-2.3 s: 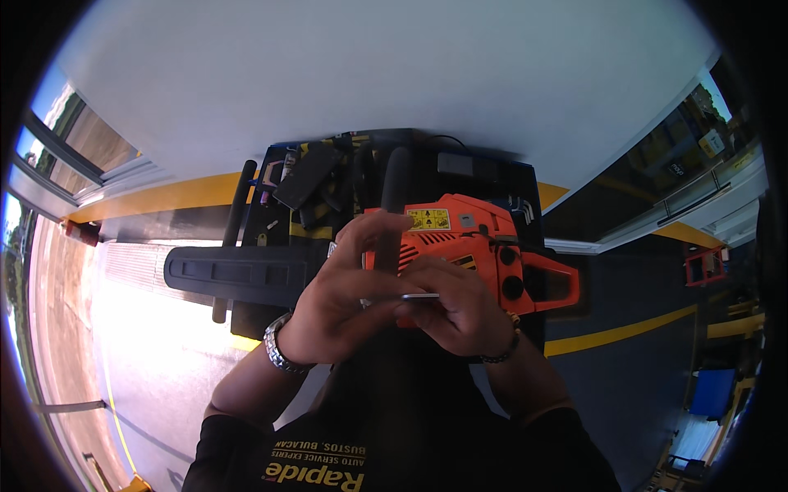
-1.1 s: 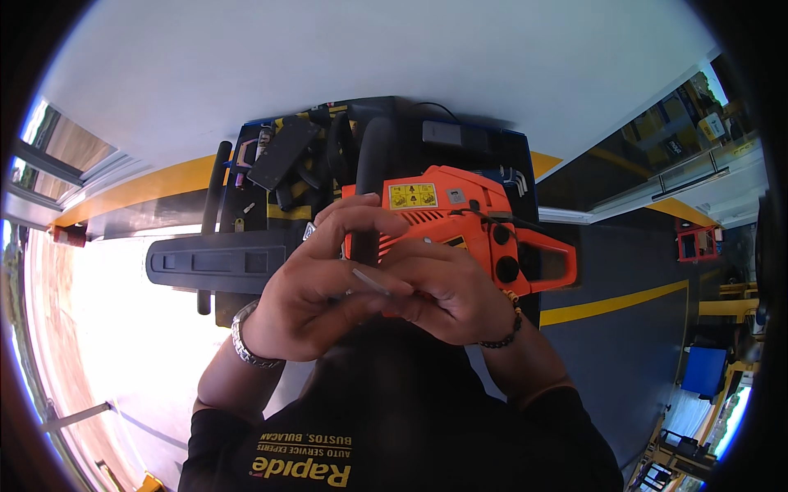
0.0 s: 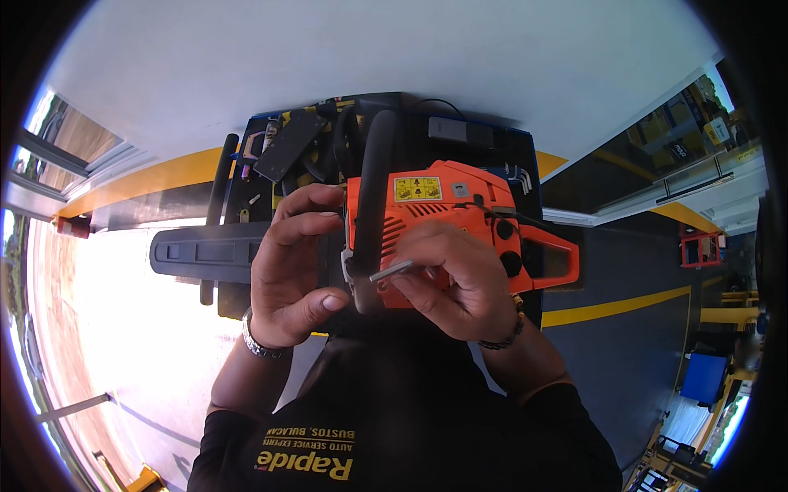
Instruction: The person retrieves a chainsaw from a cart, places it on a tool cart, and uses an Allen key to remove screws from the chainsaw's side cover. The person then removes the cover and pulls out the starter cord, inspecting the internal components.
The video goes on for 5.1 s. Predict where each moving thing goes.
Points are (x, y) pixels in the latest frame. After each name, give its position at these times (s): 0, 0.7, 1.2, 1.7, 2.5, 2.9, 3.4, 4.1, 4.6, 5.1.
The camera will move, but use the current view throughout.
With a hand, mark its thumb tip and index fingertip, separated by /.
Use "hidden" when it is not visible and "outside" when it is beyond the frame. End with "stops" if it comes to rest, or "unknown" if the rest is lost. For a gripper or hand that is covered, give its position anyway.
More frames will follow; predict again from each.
silver L-shaped Allen key: (390, 272) (394, 308) (401, 296) (390, 280) (421, 257) (422, 263) (373, 276) (403, 269) (428, 292) (479, 260)
left hand: (343, 318)/(327, 220) (363, 328)/(335, 242) (362, 326)/(336, 234) (386, 300)/(392, 275) (332, 282)/(326, 217) (339, 272)/(350, 246) (342, 279)/(353, 257) (361, 289)/(372, 275) (373, 288)/(382, 263) (286, 271)/(277, 257)
right hand: (394, 282)/(400, 272) (391, 289)/(390, 282) (389, 290)/(391, 279) (380, 300)/(379, 284) (401, 284)/(391, 266) (408, 279)/(396, 265) (392, 298)/(385, 286) (399, 282)/(390, 273) (408, 293)/(397, 277) (490, 274)/(492, 219)

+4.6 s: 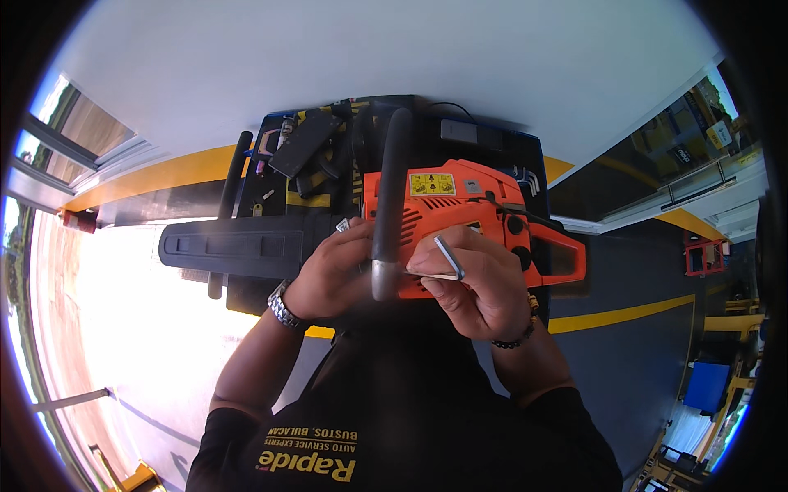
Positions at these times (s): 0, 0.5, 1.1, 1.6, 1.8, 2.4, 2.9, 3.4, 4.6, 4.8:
silver L-shaped Allen key: (443, 274) (491, 244) (483, 238) (480, 240) (476, 242) (441, 148) (343, 141) (330, 170) (373, 174) (376, 180)
left hand: (385, 280)/(395, 254) (297, 264)/(290, 250) (245, 305)/(241, 305) (248, 304)/(245, 303) (249, 308)/(244, 303) (323, 226)/(324, 207) (350, 216)/(353, 188) (347, 202)/(351, 192) (369, 168)/(379, 157) (380, 166)/(380, 169)
right hand: (424, 276)/(414, 259) (502, 258)/(503, 206) (501, 238)/(492, 200) (496, 241)/(485, 205) (493, 244)/(479, 209) (428, 161)/(430, 152) (347, 161)/(353, 145) (339, 185)/(348, 179) (371, 180)/(376, 167) (382, 182)/(381, 172)

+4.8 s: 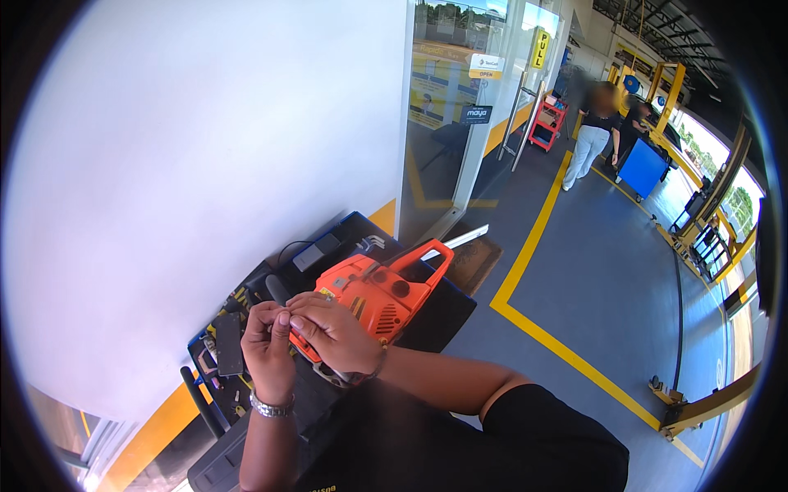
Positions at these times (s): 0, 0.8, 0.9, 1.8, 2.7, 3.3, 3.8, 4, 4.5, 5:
silver L-shaped Allen key: (288, 323) (296, 318) (296, 315) (298, 322) (285, 343) (290, 320) (294, 325) (294, 326) (301, 315) (293, 315)
left hand: (284, 316)/(285, 317) (287, 312)/(287, 313) (284, 309)/(288, 313) (301, 317)/(310, 330) (300, 340)/(307, 333) (306, 329)/(299, 329) (307, 340)/(312, 326) stops
right hand: (291, 321)/(287, 318) (300, 324)/(291, 326) (318, 314)/(307, 316) (324, 314)/(317, 311) (287, 333)/(283, 328) (297, 317)/(298, 314) (289, 319)/(286, 322) (300, 315)/(292, 329) (278, 311)/(280, 285) (296, 321)/(300, 316)

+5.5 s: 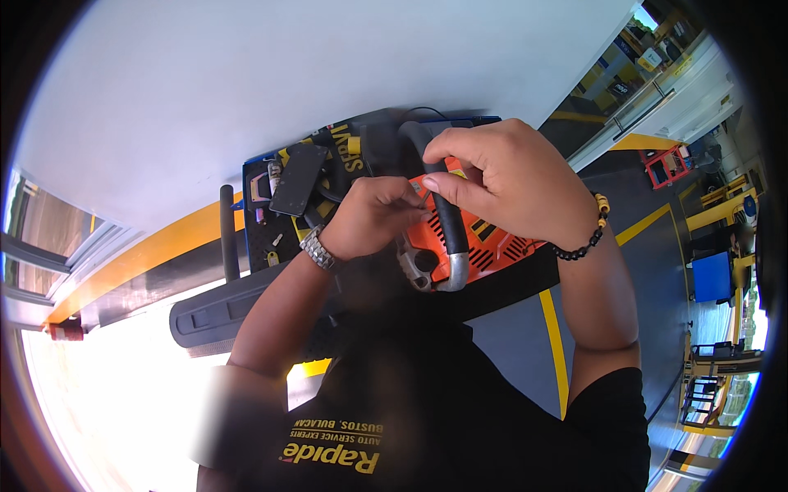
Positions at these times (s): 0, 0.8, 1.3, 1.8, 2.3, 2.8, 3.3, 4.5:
silver L-shaped Allen key: (430, 187) (424, 190) (412, 174) (397, 168) (410, 183) (402, 206) (451, 190) (404, 288)
left hand: (417, 213)/(424, 203) (410, 218)/(426, 213) (415, 212)/(412, 196) (415, 216)/(416, 207) (407, 227)/(418, 213) (413, 224)/(411, 211) (408, 224)/(411, 215) (294, 353)/(290, 347)
right hand: (434, 179)/(451, 166) (442, 149)/(415, 144) (435, 175)/(425, 164) (426, 155)/(424, 126) (446, 172)/(424, 173) (440, 194)/(407, 196) (484, 176)/(453, 156) (453, 260)/(429, 259)

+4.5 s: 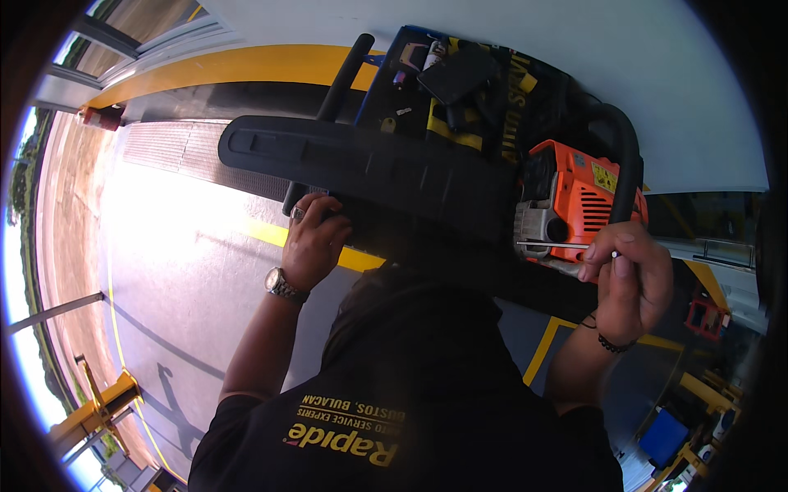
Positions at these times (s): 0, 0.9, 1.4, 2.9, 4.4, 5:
silver L-shaped Allen key: (566, 246) (473, 328) (502, 174) (484, 168) hidden (611, 219)
orange vented chainsaw starter cover: (598, 212) (598, 212) (598, 212) (606, 240) (700, 268) (703, 290)
left hand: (343, 231)/(344, 224) (428, 313)/(445, 297) (456, 178)/(468, 168) (441, 172)/(449, 163) (552, 290)/(560, 188) (576, 295)/(595, 278)
right hand: (622, 254)/(616, 239) (466, 321)/(473, 315) (592, 297)/(642, 254) (587, 278)/(604, 199) (679, 328)/(706, 250) (701, 335)/(707, 270)

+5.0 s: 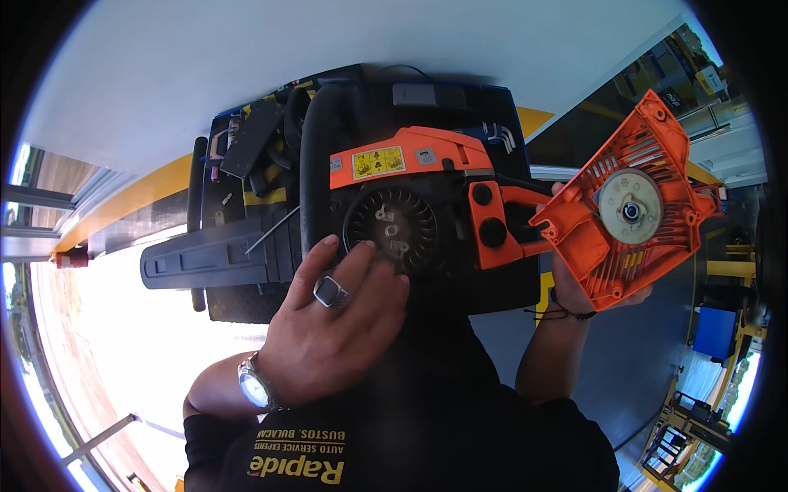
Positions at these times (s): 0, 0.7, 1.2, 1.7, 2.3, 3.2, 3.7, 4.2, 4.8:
orange vented chainsaw starter cover: (628, 205) (628, 243) (621, 247) (669, 284) (642, 372) (593, 366) hidden hidden hidden
left hand: (380, 310)/(389, 285) (373, 228)/(365, 234) (373, 222)/(361, 224) (402, 249)/(410, 225) (562, 385)/(605, 345) (542, 384)/(570, 347) (455, 292)/(474, 268) (354, 215)/(361, 214) (357, 215)/(372, 200)
right hand: (660, 267)/(626, 173) (660, 276)/(632, 192) (646, 274)/(615, 198) (670, 290)/(643, 238) unknown

